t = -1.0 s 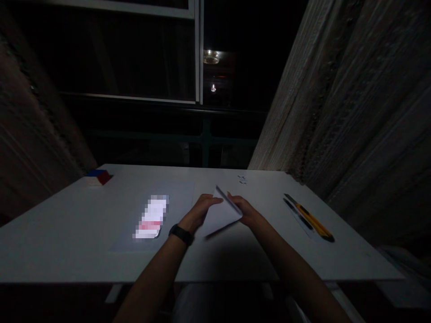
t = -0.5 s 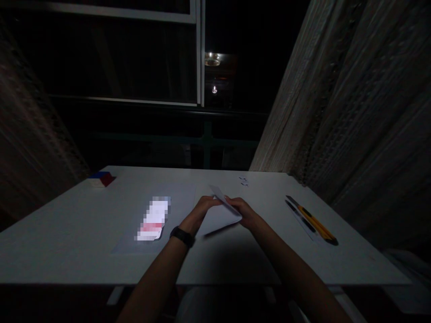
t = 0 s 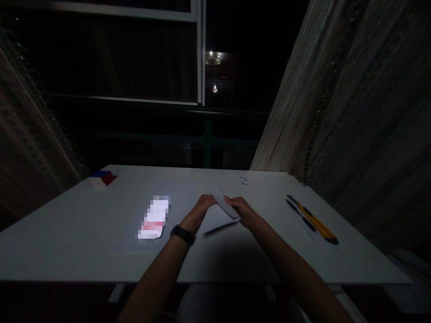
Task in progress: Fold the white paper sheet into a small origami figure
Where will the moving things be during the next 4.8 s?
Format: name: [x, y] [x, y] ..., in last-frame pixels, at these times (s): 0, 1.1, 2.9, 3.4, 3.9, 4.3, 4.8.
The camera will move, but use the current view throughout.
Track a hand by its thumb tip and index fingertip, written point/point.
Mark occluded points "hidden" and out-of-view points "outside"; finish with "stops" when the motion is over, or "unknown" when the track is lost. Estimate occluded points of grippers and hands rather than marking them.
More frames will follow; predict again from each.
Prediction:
folded white paper sheet: [221, 214] [215, 213] [217, 204] [216, 204] [217, 206] [215, 205] [215, 201]
left hand: [224, 202]/[222, 204] [215, 195]/[212, 201] [224, 206]/[224, 207] [226, 206]/[225, 207] [217, 198]/[220, 200] [217, 195]/[215, 201] [216, 192]/[213, 202]

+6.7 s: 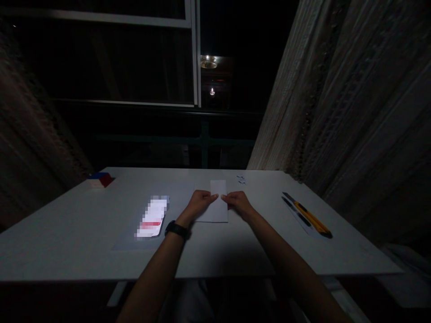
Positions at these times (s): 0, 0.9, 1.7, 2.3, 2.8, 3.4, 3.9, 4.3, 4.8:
folded white paper sheet: [216, 205] [221, 207] [222, 209] [221, 211] [217, 212] [218, 210] [211, 224] [212, 223] [218, 219]
left hand: [218, 196]/[209, 204] [222, 202]/[213, 206] [223, 202]/[213, 207] [223, 201]/[214, 207] [222, 198]/[219, 201] [216, 191]/[217, 197] [221, 200]/[218, 207] [216, 197]/[210, 205] [217, 194]/[215, 201]
right hand: [223, 197]/[225, 204] [228, 191]/[229, 198] [231, 188]/[231, 193] [232, 187]/[230, 194] [226, 191]/[227, 198] [228, 190]/[228, 196] [221, 201]/[220, 203] [220, 197]/[217, 192] [225, 192]/[225, 198]

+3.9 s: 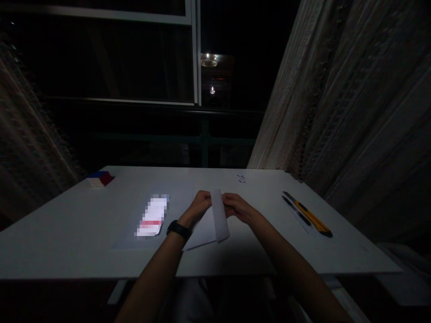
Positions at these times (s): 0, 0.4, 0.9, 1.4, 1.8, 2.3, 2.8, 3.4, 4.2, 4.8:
folded white paper sheet: [211, 223] [212, 222] [218, 218] [215, 216] [222, 208] [222, 190] [225, 191] [226, 200] [221, 214] [220, 214]
left hand: [222, 199]/[219, 206] [216, 196]/[210, 204] [217, 193]/[215, 200] [219, 194]/[219, 198] [224, 196]/[226, 197] [225, 195]/[223, 187] [221, 194]/[226, 191] [227, 195]/[223, 201] [228, 199]/[226, 199] [225, 199]/[223, 201]
right hand: [221, 200]/[221, 202] [220, 197]/[217, 191] [226, 191]/[225, 198] [228, 186]/[221, 189] [228, 192]/[226, 194] [233, 182]/[229, 181] [232, 190]/[231, 189] [233, 184]/[233, 187] [228, 186]/[232, 196] [225, 189]/[229, 200]

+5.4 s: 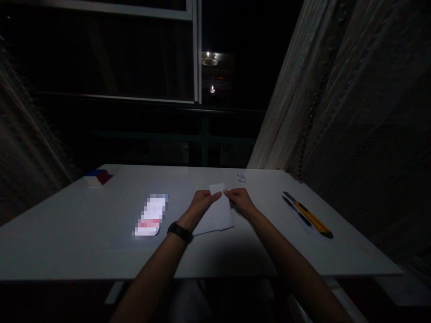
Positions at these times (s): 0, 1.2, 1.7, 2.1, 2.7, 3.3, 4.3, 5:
folded white paper sheet: [217, 213] [214, 219] [213, 212] [212, 212] [217, 206] stops
right hand: [225, 190]/[229, 201] [222, 200]/[222, 205] [224, 191]/[223, 197] [219, 204]/[217, 187] [228, 188]/[221, 188] [232, 184]/[231, 192] stops

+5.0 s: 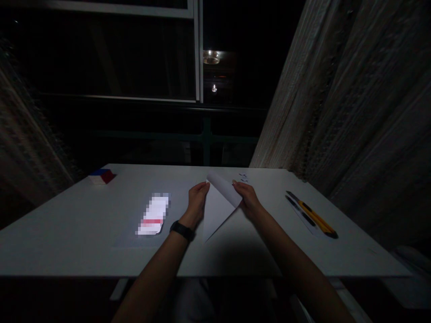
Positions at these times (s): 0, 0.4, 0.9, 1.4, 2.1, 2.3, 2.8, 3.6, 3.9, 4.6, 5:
folded white paper sheet: [221, 204] [222, 205] [217, 213] [221, 216] [230, 213] [231, 213] [230, 214] [225, 192] [225, 190] [230, 195] [228, 208]
left hand: [211, 184]/[211, 184] [211, 184]/[209, 182] [215, 186]/[212, 182] [216, 189]/[216, 185] [218, 188]/[219, 187] [218, 189]/[218, 187] [216, 189]/[218, 188] [226, 193]/[223, 192] [220, 193]/[224, 189] [225, 195]/[228, 194] [232, 198]/[219, 205]
right hand: [234, 183]/[232, 189] [238, 180]/[231, 190] [221, 194]/[224, 203] [221, 195]/[221, 202] [224, 201]/[221, 203] [227, 203]/[224, 200] [224, 201]/[222, 204] [231, 184]/[228, 184] [232, 188]/[229, 187] [235, 187]/[235, 188] [235, 184]/[237, 189]

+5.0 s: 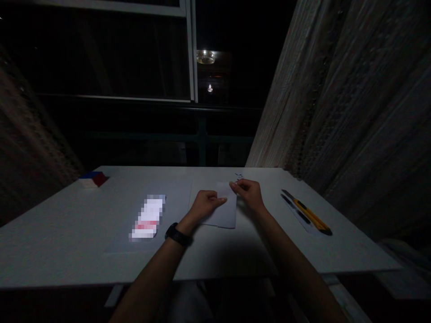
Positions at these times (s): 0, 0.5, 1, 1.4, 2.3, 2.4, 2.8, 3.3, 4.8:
folded white paper sheet: [224, 209] [223, 210] [222, 211] [222, 212] [216, 208] [216, 208] [215, 206] [213, 203] [207, 198]
left hand: [227, 199]/[214, 206] [226, 198]/[213, 206] [226, 199]/[213, 206] [226, 200]/[216, 205] [219, 194]/[212, 201] [220, 195]/[211, 201] [217, 194]/[208, 201] [215, 191]/[207, 198] [209, 189]/[206, 191]
right hand: [231, 185]/[233, 190] [229, 186]/[234, 192] [228, 187]/[235, 195] [229, 186]/[233, 195] [221, 193]/[226, 204] [221, 193]/[226, 203] [220, 195]/[226, 205] [218, 198]/[228, 207] [222, 194]/[230, 208]

